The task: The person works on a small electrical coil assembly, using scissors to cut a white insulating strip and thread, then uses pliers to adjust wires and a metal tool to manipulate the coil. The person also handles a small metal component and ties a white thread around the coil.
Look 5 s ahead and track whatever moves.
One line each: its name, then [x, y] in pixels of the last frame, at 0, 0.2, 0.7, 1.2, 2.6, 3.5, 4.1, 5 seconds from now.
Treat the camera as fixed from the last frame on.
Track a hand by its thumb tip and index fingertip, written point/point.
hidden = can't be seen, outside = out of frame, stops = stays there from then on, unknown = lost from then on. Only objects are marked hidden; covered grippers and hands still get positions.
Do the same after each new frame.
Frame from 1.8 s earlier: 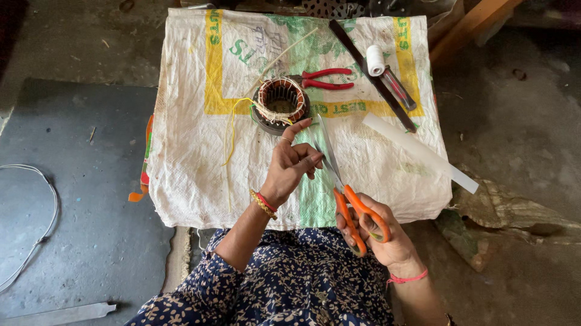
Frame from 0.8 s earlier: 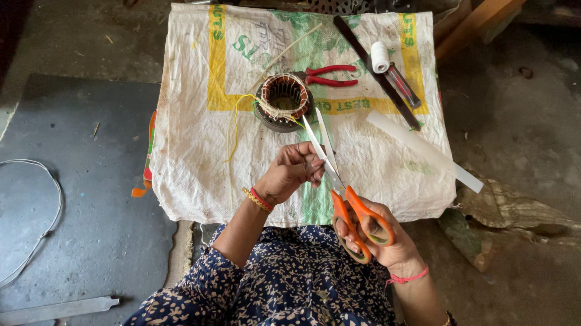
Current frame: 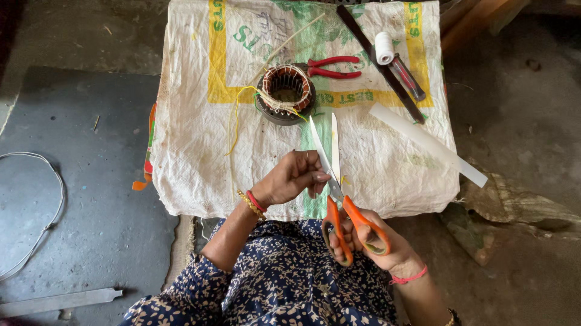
orange-handled scissors: [338, 194] [337, 192] [334, 176] [381, 123] [357, 127] stops
short thin wire piece: [330, 177] [328, 182] [326, 164] hidden hidden [327, 139] [326, 136] [333, 131]
left hand: [325, 177]/[321, 181] [323, 179]/[324, 177] [322, 165]/[320, 170] [319, 173]/[324, 172] [333, 139]/[326, 142] [333, 142]/[328, 144] [333, 141]/[327, 143] [330, 137]/[327, 140]
right hand: [369, 228]/[334, 219] [366, 229]/[329, 225] [361, 215]/[325, 211] [379, 164]/[367, 164] [355, 106]/[364, 97] [327, 130]/[331, 129] [323, 130]/[334, 133] [340, 117]/[335, 118]

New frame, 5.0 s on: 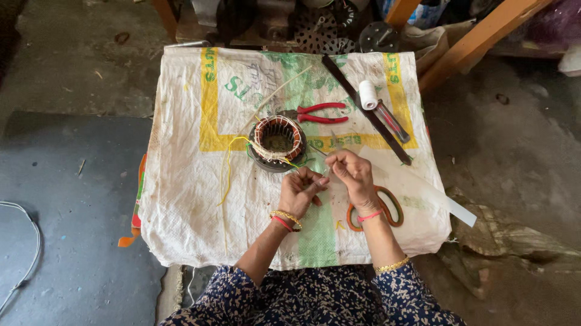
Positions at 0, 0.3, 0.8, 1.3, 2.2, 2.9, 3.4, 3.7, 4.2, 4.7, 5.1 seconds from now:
left hand: [326, 180]/[322, 182] [327, 179]/[322, 183] [326, 180]/[324, 181] [325, 179]/[324, 180] [323, 180]/[324, 181] [328, 203]/[334, 202] [315, 196]/[314, 194] [301, 193]/[299, 194] [226, 119]/[226, 126] [235, 114]/[231, 117] [235, 113]/[231, 117]
right hand: [334, 163]/[329, 162] [331, 169]/[328, 169] [328, 171]/[327, 173] [327, 171]/[328, 173] [329, 164]/[330, 166] [340, 157]/[339, 156] [338, 158]/[339, 155] [337, 157]/[338, 155] [334, 156]/[335, 157] [329, 153]/[331, 155] [321, 81]/[333, 71]

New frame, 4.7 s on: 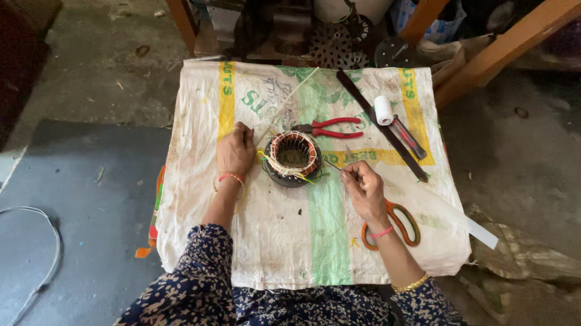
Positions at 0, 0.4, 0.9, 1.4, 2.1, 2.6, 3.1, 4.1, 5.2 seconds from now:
right hand: [343, 173]/[345, 175] [336, 100]/[349, 91] [326, 106]/[347, 90] [316, 93]/[340, 75] [305, 103]/[320, 75] [302, 103]/[313, 86] [299, 102]/[316, 80] [305, 100]/[329, 88] [305, 101]/[328, 92]

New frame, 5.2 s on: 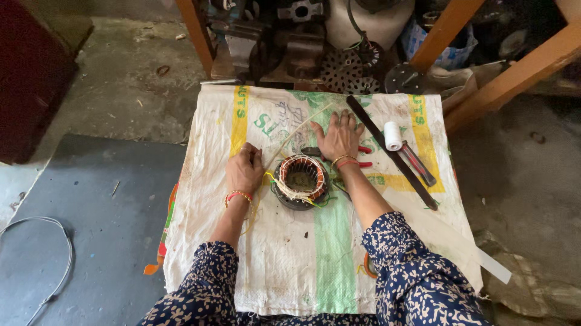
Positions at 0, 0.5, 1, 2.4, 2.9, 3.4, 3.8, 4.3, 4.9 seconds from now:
dark metal hammer head: [300, 12] [300, 12] [300, 12] [300, 12] [302, 12] [308, 15] [312, 16] [289, 5] [264, 72]
left hand: [259, 154]/[256, 156] [257, 151]/[255, 154] [271, 138]/[266, 139] [274, 124]/[272, 125] stops
right hand: [314, 123]/[336, 115] [322, 126]/[336, 117] [318, 67]/[324, 51] unknown

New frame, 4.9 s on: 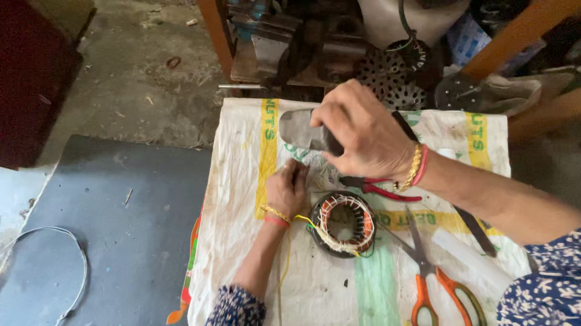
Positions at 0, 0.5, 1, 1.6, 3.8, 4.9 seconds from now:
dark metal hammer head: [310, 132] [260, 222] [272, 224] [272, 227] [272, 227] hidden
left hand: [304, 167]/[301, 169] [263, 256]/[260, 261] [250, 187]/[250, 191] [282, 185]/[285, 181] unknown
right hand: [326, 150]/[320, 123] [277, 227]/[261, 211] [296, 201]/[263, 181] [285, 194]/[283, 188] [417, 254]/[416, 255] [427, 247]/[429, 252]

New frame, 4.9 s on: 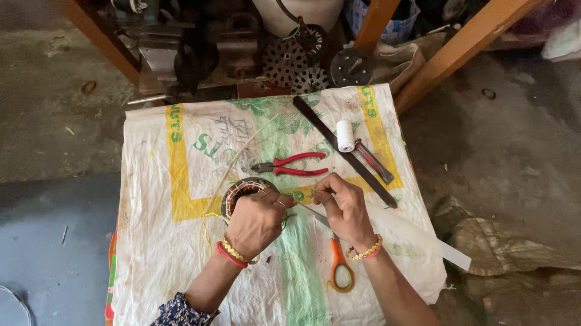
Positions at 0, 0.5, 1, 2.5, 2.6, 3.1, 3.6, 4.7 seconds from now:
short thin wire piece: [304, 201] [294, 197] hidden [295, 231] [296, 234] [293, 231] stops
left hand: [279, 210]/[289, 203] [287, 208]/[291, 197] [266, 217]/[271, 214] [292, 238]/[295, 235] [292, 237]/[296, 235] [289, 233]/[292, 235] stops
right hand: [322, 191]/[323, 194] [304, 198]/[307, 196] [326, 192]/[330, 195] [299, 232]/[294, 229] stops

